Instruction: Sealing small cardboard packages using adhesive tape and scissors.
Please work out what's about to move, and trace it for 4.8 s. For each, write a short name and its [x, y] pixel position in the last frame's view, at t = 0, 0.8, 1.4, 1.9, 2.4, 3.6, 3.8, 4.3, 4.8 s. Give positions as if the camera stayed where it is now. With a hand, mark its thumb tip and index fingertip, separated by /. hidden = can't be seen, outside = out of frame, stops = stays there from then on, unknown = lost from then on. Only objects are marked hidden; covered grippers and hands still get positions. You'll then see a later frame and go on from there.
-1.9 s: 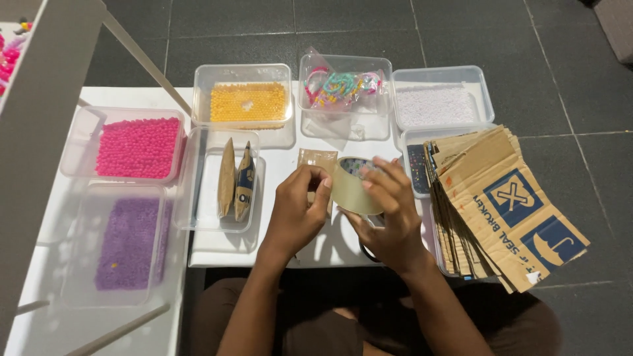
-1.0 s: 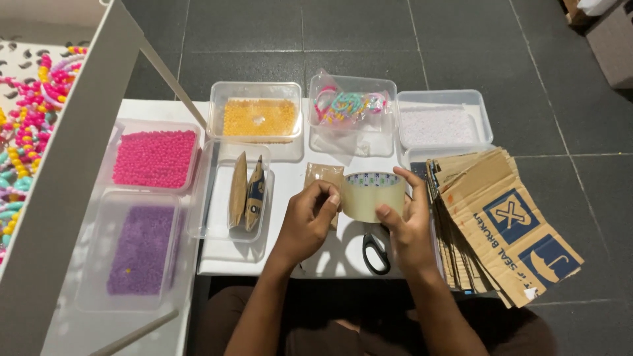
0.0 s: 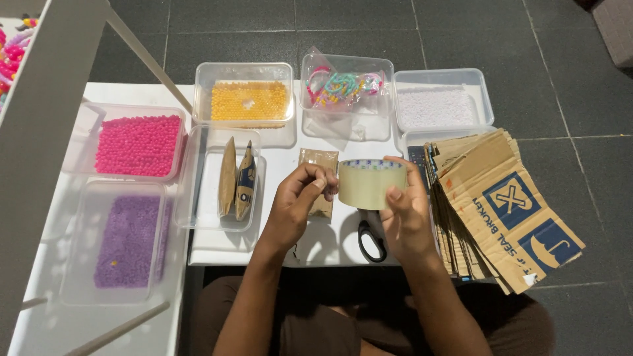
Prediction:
roll of clear tape: [372, 184] [376, 180] [379, 181] [381, 182] [380, 176] [355, 172] [361, 172] [359, 163] [353, 161]
black-handled scissors: [369, 226] [369, 226] [369, 226] [369, 226] [369, 226] [369, 226] [369, 226] [369, 226] [371, 213]
left hand: [322, 179]/[327, 185] [319, 177]/[325, 185] [317, 181]/[322, 186] [328, 183]/[325, 188] [321, 178]/[320, 185] [299, 170]/[295, 175] [307, 175]/[302, 180] [299, 170]/[296, 173] [297, 173]/[296, 168]
right hand: [395, 185]/[385, 154] [409, 177]/[385, 154] [415, 180]/[386, 156] [415, 179]/[391, 150] [421, 166]/[373, 155] [373, 192]/[393, 148] [370, 194]/[391, 152] [383, 210]/[394, 173] [378, 240]/[377, 211]

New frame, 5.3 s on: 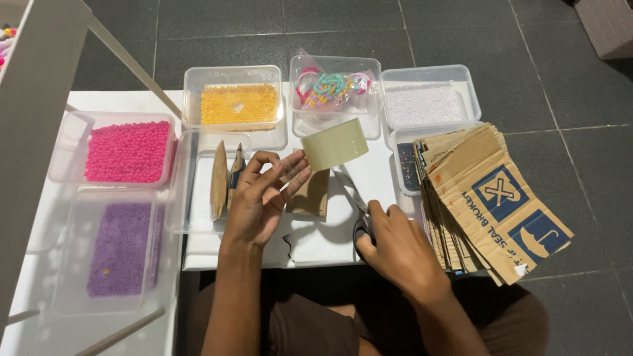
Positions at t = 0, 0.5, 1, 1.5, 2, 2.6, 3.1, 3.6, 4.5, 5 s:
roll of clear tape: [334, 144] [300, 125] [301, 129] [322, 138] [362, 154] [369, 154] [370, 153] [370, 157] [384, 152] [384, 152]
black-handled scissors: [361, 208] [375, 187] [341, 236] [335, 235] [340, 214] [345, 213] [348, 211] [350, 210] [354, 215] [365, 206]
strip of clear tape: hidden hidden hidden hidden hidden hidden hidden hidden [319, 180] [300, 169]
left hand: [278, 167]/[276, 165] [265, 161]/[261, 159] [264, 159]/[263, 156] [277, 163]/[276, 161] [306, 170]/[304, 167] [308, 163]/[307, 166] [309, 163]/[307, 167] [315, 165]/[312, 167] [316, 167]/[312, 169] [307, 163]/[301, 171]
right hand: [370, 238]/[375, 211] [389, 220]/[393, 184] [359, 277]/[344, 242] [341, 261]/[337, 238] [342, 243]/[334, 224] [348, 229]/[338, 225] [353, 227]/[338, 223] [355, 224]/[342, 226] [342, 231]/[346, 227] [346, 223]/[375, 216]

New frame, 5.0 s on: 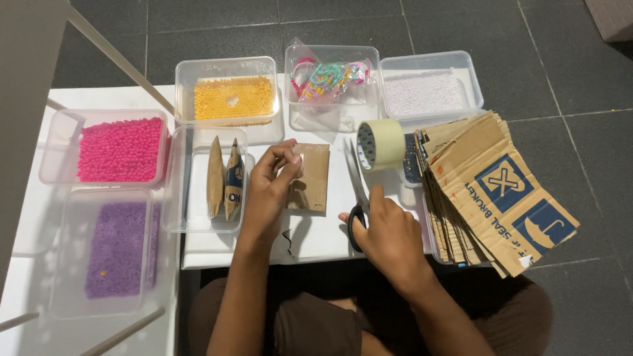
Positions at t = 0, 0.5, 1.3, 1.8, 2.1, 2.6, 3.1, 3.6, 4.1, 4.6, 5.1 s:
small brown cardboard package: [309, 179] [309, 179] [309, 179] [309, 179] [309, 176] [323, 169] [295, 162] [277, 154] [298, 175] [330, 194] [331, 202]
strip of clear tape: [294, 163] [308, 169] [340, 181] [362, 173] [372, 159] [373, 168] [386, 189] [348, 185] [375, 183] [373, 184] [375, 189]
left hand: [301, 158]/[295, 166] [324, 167]/[320, 168] [344, 184]/[338, 177] [321, 185]/[337, 162] [290, 212]/[322, 187] [312, 192]/[330, 168] [291, 171]/[296, 150] [273, 162]/[277, 139] [293, 166]/[301, 142] [324, 190]/[336, 172] [331, 195]/[337, 176]
right hand: [344, 218]/[373, 210] [353, 228]/[369, 200] [336, 207]/[338, 173] [343, 201]/[356, 158] [349, 197]/[378, 144] [353, 200]/[378, 146] [375, 211]/[394, 175] [329, 203]/[345, 169] [354, 199]/[371, 174] [367, 197]/[377, 178] [373, 194]/[378, 180]

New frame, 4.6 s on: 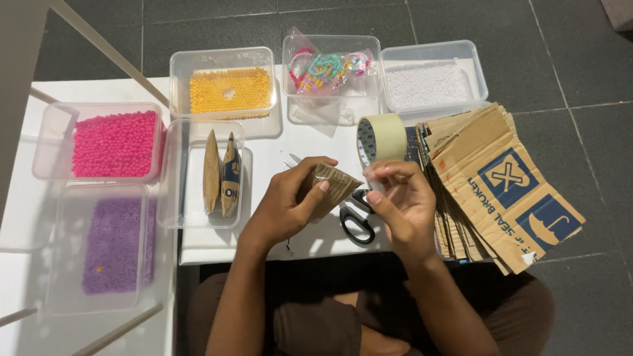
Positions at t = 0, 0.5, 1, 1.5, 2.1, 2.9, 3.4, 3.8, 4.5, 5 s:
small brown cardboard package: [329, 189] [331, 198] [332, 202] [338, 199] [339, 200] [339, 198] [336, 199] [335, 197] [339, 202] [334, 205]
strip of clear tape: [374, 179] [376, 184] [376, 183] [356, 184] [352, 184] [351, 183] [350, 187] hidden hidden hidden
left hand: [323, 185]/[335, 167] [330, 191]/[337, 171] [334, 195]/[343, 174] [340, 199]/[335, 152] [339, 204]/[347, 183] [345, 195]/[344, 188] [347, 197]/[340, 193] [347, 201]/[337, 196] [348, 206]/[353, 189] [349, 214]/[332, 173]
right hand: [367, 193]/[377, 173] [373, 190]/[379, 174] [377, 190]/[367, 181] [373, 185]/[358, 180] [370, 184]/[357, 178] [366, 185]/[353, 179] [356, 191]/[360, 173] [356, 184]/[357, 188] [362, 180]/[357, 189] [356, 188]/[352, 179]

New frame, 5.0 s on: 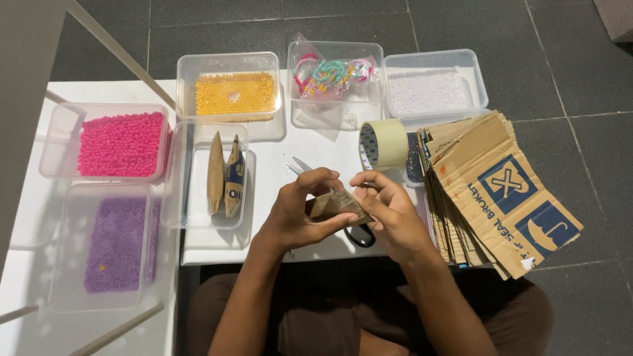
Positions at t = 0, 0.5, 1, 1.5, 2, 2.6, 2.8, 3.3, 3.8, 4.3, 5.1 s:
small brown cardboard package: [337, 208] [336, 209] [333, 206] [340, 206] [341, 207] [338, 203] [336, 206] [328, 204] [337, 202] [327, 206] [317, 195]
left hand: [351, 216]/[335, 176] [355, 217]/[336, 160] [358, 215]/[330, 152] [358, 208]/[346, 165] [357, 202]/[363, 191] [353, 195]/[361, 187] [350, 195]/[356, 182] [349, 202]/[344, 165] [344, 200]/[350, 173] [337, 196]/[336, 179] [340, 194]/[330, 169]
right hand: [358, 192]/[354, 182] [350, 193]/[341, 184] [359, 214]/[338, 182] [342, 208]/[337, 192] [352, 203]/[343, 181] [350, 201]/[346, 189] [349, 200]/[341, 194] [334, 208]/[330, 205] [332, 211]/[332, 210] [328, 217]/[327, 211] [318, 236]/[338, 170]

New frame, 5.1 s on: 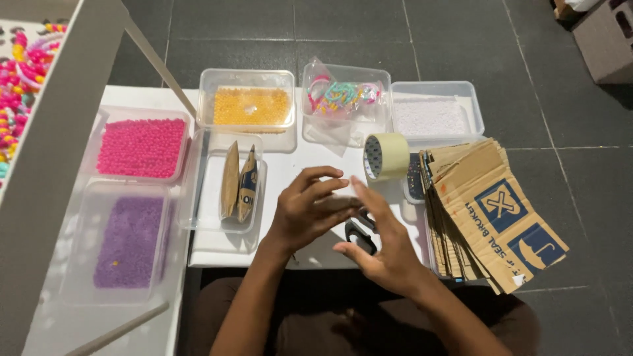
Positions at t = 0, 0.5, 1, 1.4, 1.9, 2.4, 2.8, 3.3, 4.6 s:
roll of clear tape: [386, 156] [386, 156] [386, 156] [393, 157] [392, 158] [376, 175] [369, 183] [377, 185] [379, 187]
left hand: [353, 207]/[348, 182] [346, 197]/[342, 173] [315, 169]/[324, 182] [327, 178]/[319, 183] [334, 182]/[318, 177] [341, 190]/[340, 167] [361, 202]/[347, 159] [357, 192]/[365, 173] [357, 196]/[356, 194]
right hand: [332, 245]/[355, 184] [352, 219]/[352, 196] [357, 209]/[368, 188] [362, 207]/[378, 183] [382, 202]/[404, 177] [384, 198]/[412, 176] [375, 210]/[385, 192] [364, 211]/[368, 208] [367, 215]/[363, 214]

